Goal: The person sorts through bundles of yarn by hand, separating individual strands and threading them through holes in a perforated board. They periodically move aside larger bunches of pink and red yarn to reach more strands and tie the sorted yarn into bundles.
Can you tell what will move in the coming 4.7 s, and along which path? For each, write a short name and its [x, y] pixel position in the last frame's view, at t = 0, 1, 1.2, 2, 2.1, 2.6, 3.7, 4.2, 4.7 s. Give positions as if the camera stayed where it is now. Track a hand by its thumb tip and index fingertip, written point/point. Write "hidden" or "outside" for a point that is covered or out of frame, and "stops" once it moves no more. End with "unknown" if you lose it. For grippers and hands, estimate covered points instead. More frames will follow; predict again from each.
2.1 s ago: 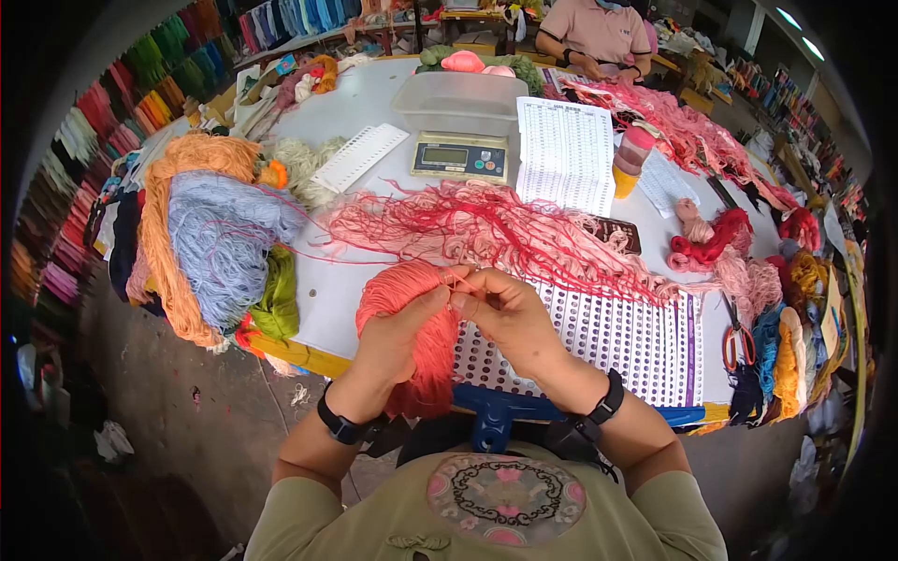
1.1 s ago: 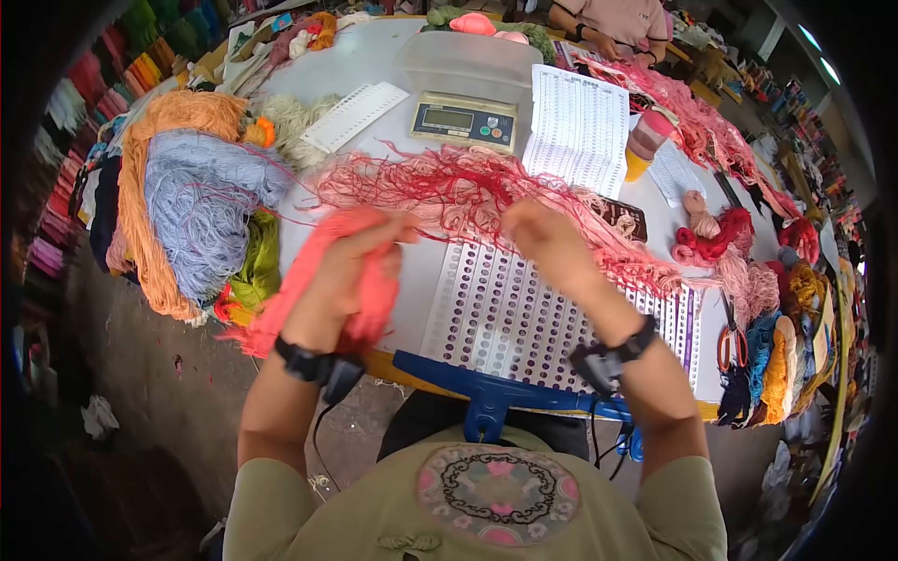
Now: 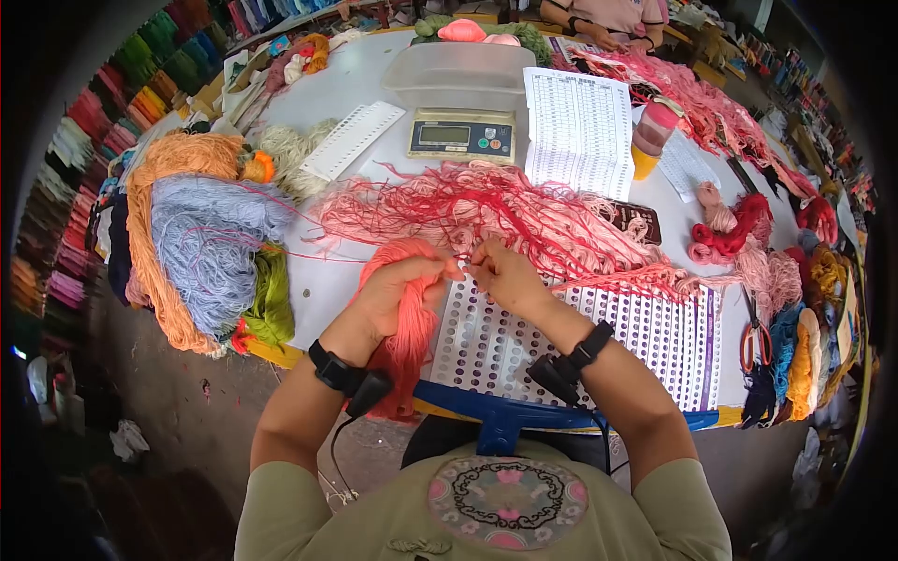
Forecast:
coral-pink yarn bundle: [404, 316] [330, 309] [378, 321] [382, 337] [370, 339] [288, 309] [411, 299] [421, 306] [286, 307]
left hand: [440, 268]/[452, 270] [313, 227]/[365, 214] [381, 239]/[433, 220] [408, 259]/[440, 238] [374, 269]/[407, 268] [269, 238]/[298, 218] [467, 267]/[469, 266] [483, 288]/[486, 288] [242, 205]/[255, 218]
right hand: [473, 271]/[479, 262] [431, 265]/[431, 250] [425, 273]/[424, 268] [451, 281]/[441, 282] [501, 262]/[492, 260] [709, 230]/[702, 221] [488, 270]/[496, 260] [475, 266]/[479, 254] [477, 289]/[483, 274]

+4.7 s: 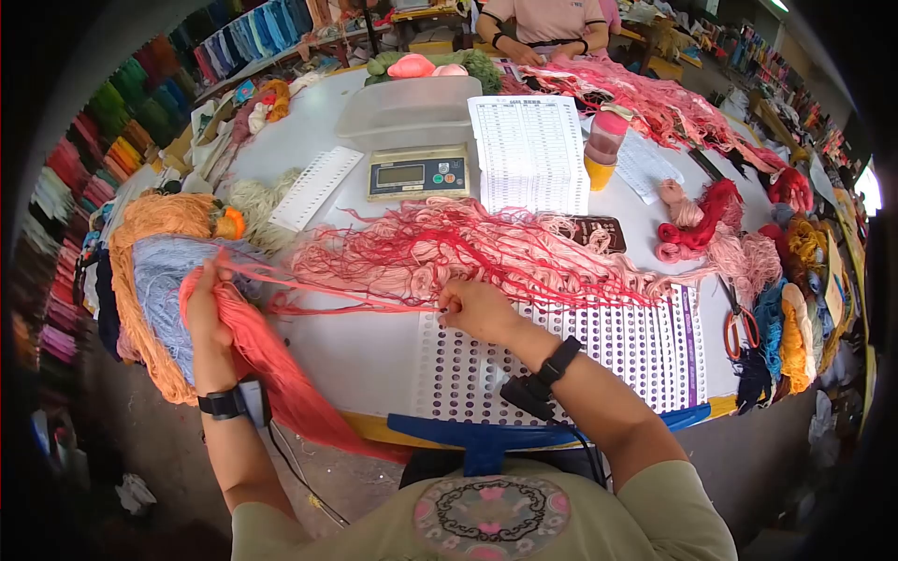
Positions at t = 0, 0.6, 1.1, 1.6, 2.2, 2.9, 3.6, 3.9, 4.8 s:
coral-pink yarn bundle: [267, 358] [367, 376] [386, 383] [394, 388] [388, 381] [237, 385] [369, 342] [395, 341] [400, 346]
left hand: [216, 265]/[229, 276] [363, 299]/[417, 279] [391, 304]/[437, 278] [407, 306]/[448, 282] [420, 309]/[441, 289] [143, 311]/[148, 291] [455, 305]/[458, 324] [458, 303]/[462, 318] [440, 302]/[461, 283]
right hand: [444, 323]/[448, 308] [411, 321]/[402, 311] [437, 321]/[431, 317] [451, 315]/[442, 310] [446, 306]/[439, 311] [795, 252]/[790, 247] [468, 305]/[469, 301] [468, 303]/[475, 293] [467, 313]/[469, 301]

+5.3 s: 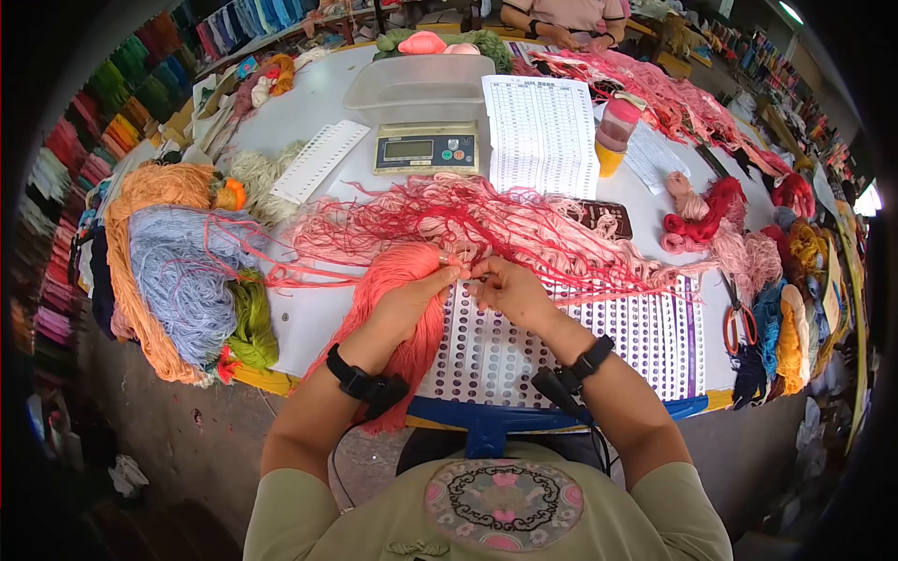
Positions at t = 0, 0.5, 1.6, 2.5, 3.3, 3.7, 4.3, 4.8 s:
coral-pink yarn bundle: [401, 323] [391, 324] [284, 331] [431, 374] [388, 319] [412, 318] [425, 332] [390, 336]
left hand: [452, 269]/[461, 261] [429, 269]/[434, 272] [260, 238]/[273, 241] [473, 321]/[492, 311] [465, 277]/[470, 282] [476, 279]/[477, 292] [461, 278]/[472, 282] [416, 264]/[420, 276]
right hand: [472, 292]/[477, 279] [474, 288]/[478, 279] [474, 298]/[482, 286] [515, 323]/[502, 327] [529, 284]/[524, 280] [494, 282]/[497, 275] [494, 288]/[498, 285] [490, 298]/[497, 285]

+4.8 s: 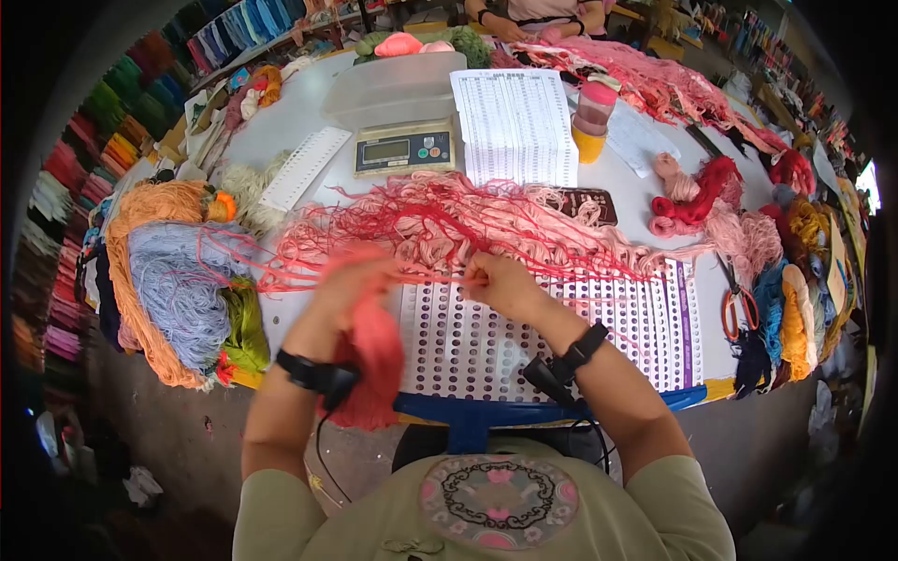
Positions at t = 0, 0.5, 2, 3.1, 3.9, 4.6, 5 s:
coral-pink yarn bundle: [368, 334] [309, 331] [303, 344] [406, 350] [264, 340] [395, 308] [404, 312]
left hand: [390, 263]/[395, 274] [309, 275]/[319, 273] [311, 294]/[322, 287] [457, 293]/[476, 274] [212, 264]/[246, 229] [474, 284]/[473, 293] [478, 280]/[480, 288]
right hand: [467, 292]/[474, 279] [506, 285]/[492, 269] [794, 480]/[782, 476] [488, 286]/[481, 295] [728, 240]/[727, 225] [490, 279]/[491, 274] [489, 275]/[495, 268]

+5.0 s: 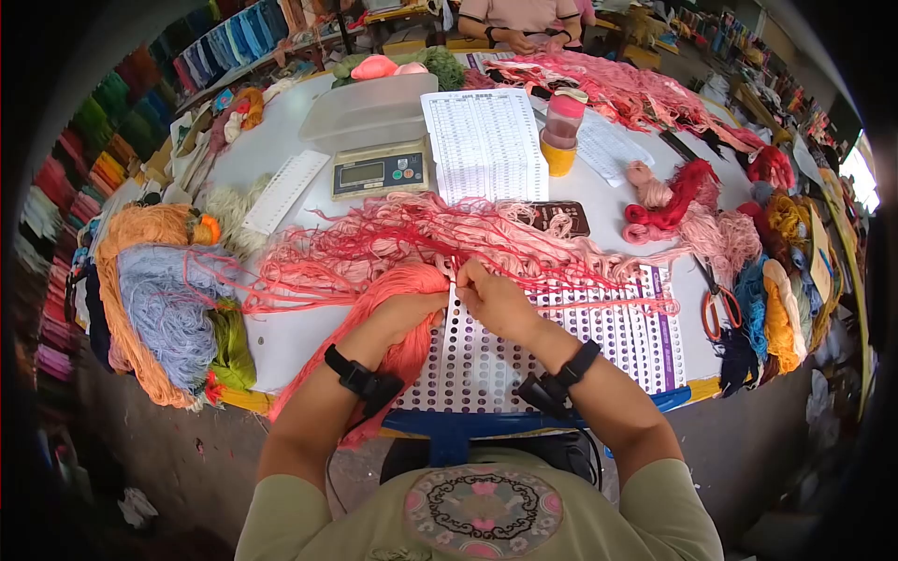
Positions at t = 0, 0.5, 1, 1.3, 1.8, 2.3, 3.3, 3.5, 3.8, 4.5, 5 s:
coral-pink yarn bundle: [382, 330] [372, 335] [390, 342] [368, 347] [254, 358] [231, 290] [376, 354] [363, 357] stops
left hand: [451, 296]/[454, 304] [430, 286]/[438, 288] [459, 302]/[466, 307] [396, 281]/[403, 292] [245, 276]/[254, 293] [81, 81]/[102, 67] [451, 345]/[471, 346] [420, 324]/[451, 302] [432, 327]/[469, 306] [448, 336]/[479, 314] [435, 328]/[465, 313]
right hand: [461, 291]/[468, 283] [463, 297]/[468, 295] [460, 296]/[461, 290] [458, 314]/[468, 302] [511, 357]/[512, 342] unknown

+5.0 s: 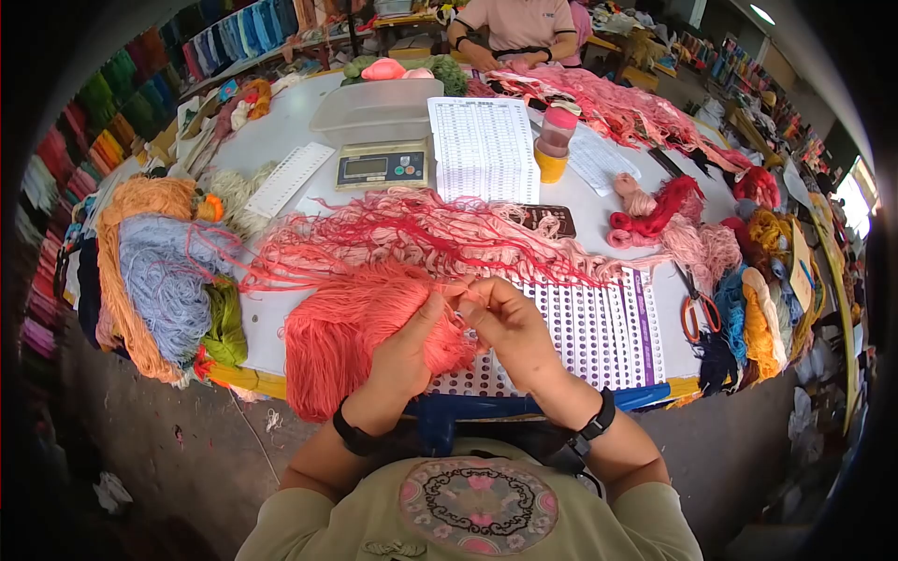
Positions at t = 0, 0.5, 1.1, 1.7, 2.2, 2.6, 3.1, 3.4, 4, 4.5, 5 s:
coral-pink yarn bundle: [368, 325] [368, 331] [386, 325] [364, 319] [361, 306] [361, 307] [361, 311] [345, 312] [332, 320] [367, 312] [366, 319]
left hand: [433, 297]/[461, 287] [430, 297]/[455, 287] [322, 260]/[336, 264] [418, 256]/[428, 260] [457, 277]/[457, 294] [435, 270]/[444, 275] [441, 291]/[431, 302] [282, 206]/[287, 217] [237, 199]/[248, 202] [406, 252]/[443, 246] [426, 268]/[467, 263]
right hand: [466, 306]/[463, 306] [468, 306]/[466, 309] [607, 256]/[599, 259] [494, 274]/[491, 272] [471, 280]/[475, 270] [474, 282]/[480, 277] [464, 297]/[469, 283] [467, 296]/[472, 285] [465, 298]/[473, 285] [447, 288]/[446, 283] [451, 296]/[451, 295]

